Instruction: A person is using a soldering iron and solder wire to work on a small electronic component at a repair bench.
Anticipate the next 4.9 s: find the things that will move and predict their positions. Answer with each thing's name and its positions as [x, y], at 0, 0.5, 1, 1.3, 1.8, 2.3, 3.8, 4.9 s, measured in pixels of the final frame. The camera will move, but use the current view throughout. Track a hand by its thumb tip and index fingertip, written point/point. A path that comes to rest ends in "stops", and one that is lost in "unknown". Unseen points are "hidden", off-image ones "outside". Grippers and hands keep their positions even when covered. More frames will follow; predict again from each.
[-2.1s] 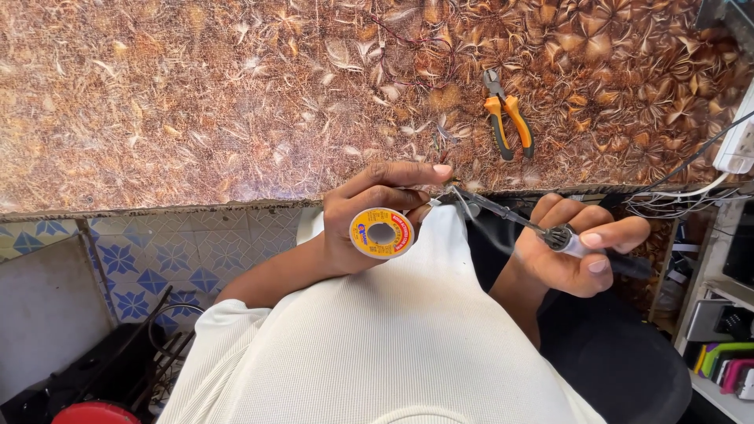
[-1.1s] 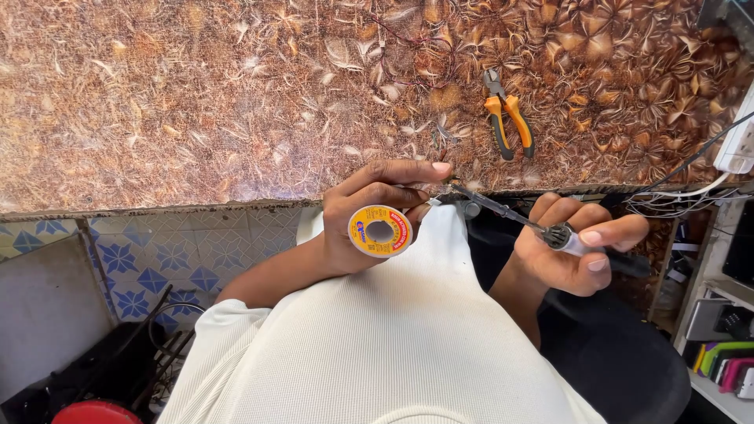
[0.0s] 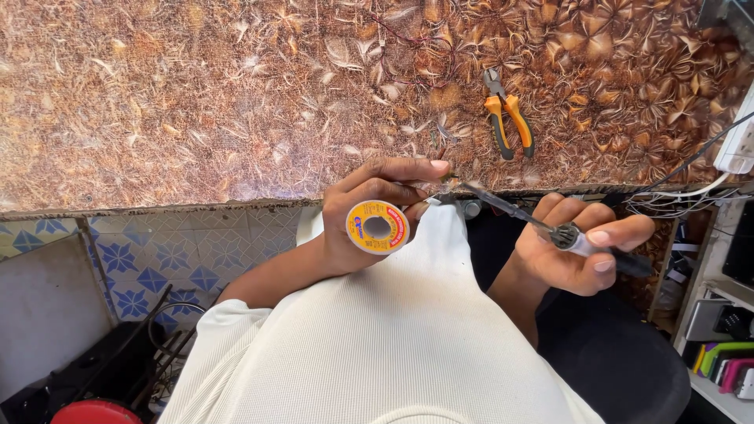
solder wire spool with yellow label: [377, 226] [370, 151] [371, 153] [369, 158] [358, 166] [347, 203] [371, 245] [377, 262]
soldering iron: [564, 237] [693, 217] [725, 230] [611, 97] [561, 206] [549, 229] [569, 240] [565, 256]
small electronic component: [449, 180] [432, 132] [435, 132] [436, 140] [437, 137] [431, 145] [434, 157] [439, 192]
left hand: [423, 203]/[411, 209] [395, 143]/[391, 138] [396, 145]/[394, 145] [397, 148]/[397, 153] [403, 166]/[401, 173] [399, 195]/[395, 194] [412, 212]/[406, 216] [418, 221]/[407, 226]
right hand: [605, 255]/[600, 239] [664, 255]/[694, 249] [687, 232]/[721, 238] [591, 116]/[610, 104] [555, 230]/[592, 220] [578, 257]/[587, 240] [600, 264]/[598, 238] [585, 275]/[604, 270]

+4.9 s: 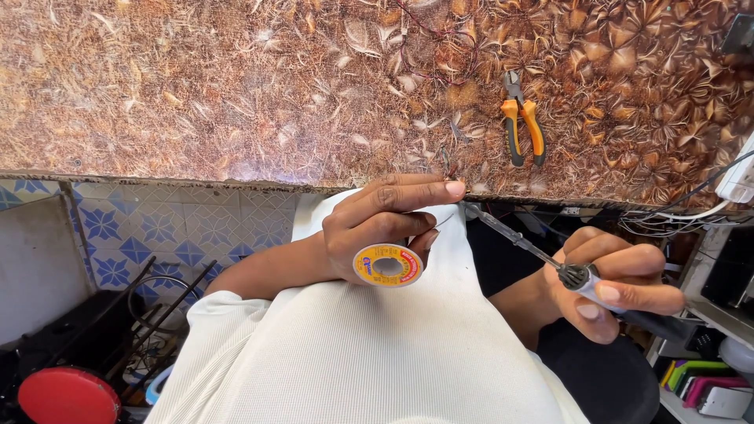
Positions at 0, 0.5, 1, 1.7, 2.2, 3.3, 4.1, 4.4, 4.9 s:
solder wire spool with yellow label: [388, 265] [392, 263] [397, 259] [399, 258] [405, 254] stops
left hand: [434, 227]/[422, 231] [437, 225]/[428, 230] [441, 222]/[433, 227] [442, 219]/[434, 226] [444, 219]/[440, 222] stops

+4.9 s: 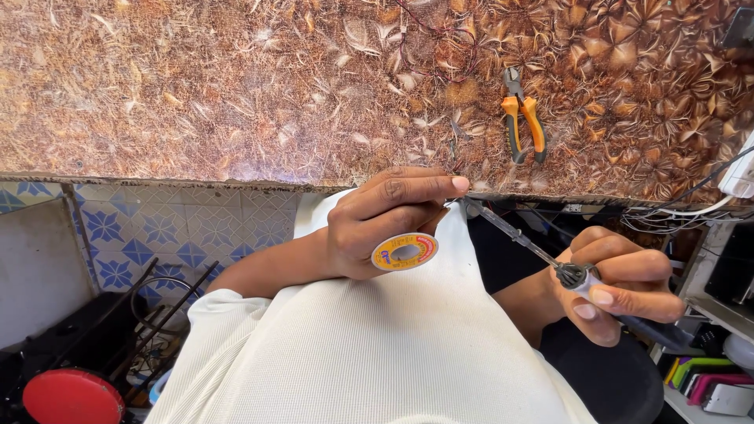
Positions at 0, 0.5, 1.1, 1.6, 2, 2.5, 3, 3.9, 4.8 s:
solder wire spool with yellow label: [404, 252] [403, 250] [402, 251] [402, 250] [402, 250] [402, 251] [400, 250] [366, 196] [379, 167]
soldering iron: [571, 276] [571, 275] [571, 277] [569, 276] [568, 276] [568, 276] [570, 276] [591, 281] [588, 273]
small electronic component: [463, 197] [463, 196] [460, 197] [459, 196] [459, 196] [460, 196] [460, 194] [456, 188] [450, 171]
left hand: [438, 221]/[439, 215] [435, 222]/[437, 215] [434, 222]/[435, 215] [433, 224]/[438, 213] [433, 223]/[438, 215] [432, 223]/[437, 215] [431, 223]/[436, 216] [424, 213]/[423, 202] [411, 171]/[407, 178]
right hand: [588, 294]/[608, 297] [587, 294]/[605, 296] [588, 296]/[607, 296] [587, 295]/[604, 295] [589, 297]/[605, 295] [586, 296]/[603, 294] [591, 294]/[609, 295] [607, 295]/[629, 297] [611, 287]/[631, 283]

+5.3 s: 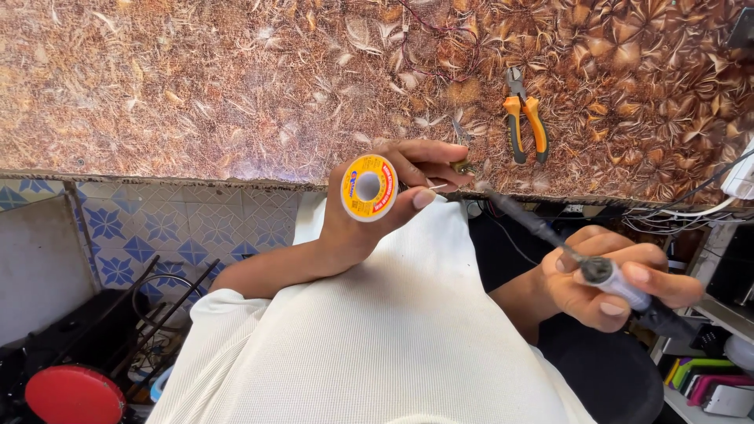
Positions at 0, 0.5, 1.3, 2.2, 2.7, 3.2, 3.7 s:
solder wire spool with yellow label: [370, 188] [410, 175] [410, 184] [376, 198] [390, 180] [381, 196] [373, 191]
soldering iron: [595, 270] [542, 161] [531, 155] [532, 184] [525, 181] [514, 193] [525, 174]
small electronic component: [461, 166] [487, 196] [487, 207] [450, 206] [449, 203] stops
left hand: [427, 195]/[426, 195] [446, 189]/[440, 196] [452, 206]/[460, 208] [411, 220]/[455, 197] [422, 195]/[439, 189] [414, 206]/[422, 203] [418, 206]/[431, 209]
right hand: [627, 295]/[639, 276] [500, 213]/[543, 192] [516, 207]/[543, 177] [471, 215]/[519, 208] [460, 204]/[503, 195] [457, 218]/[491, 205] [468, 209]/[502, 212]

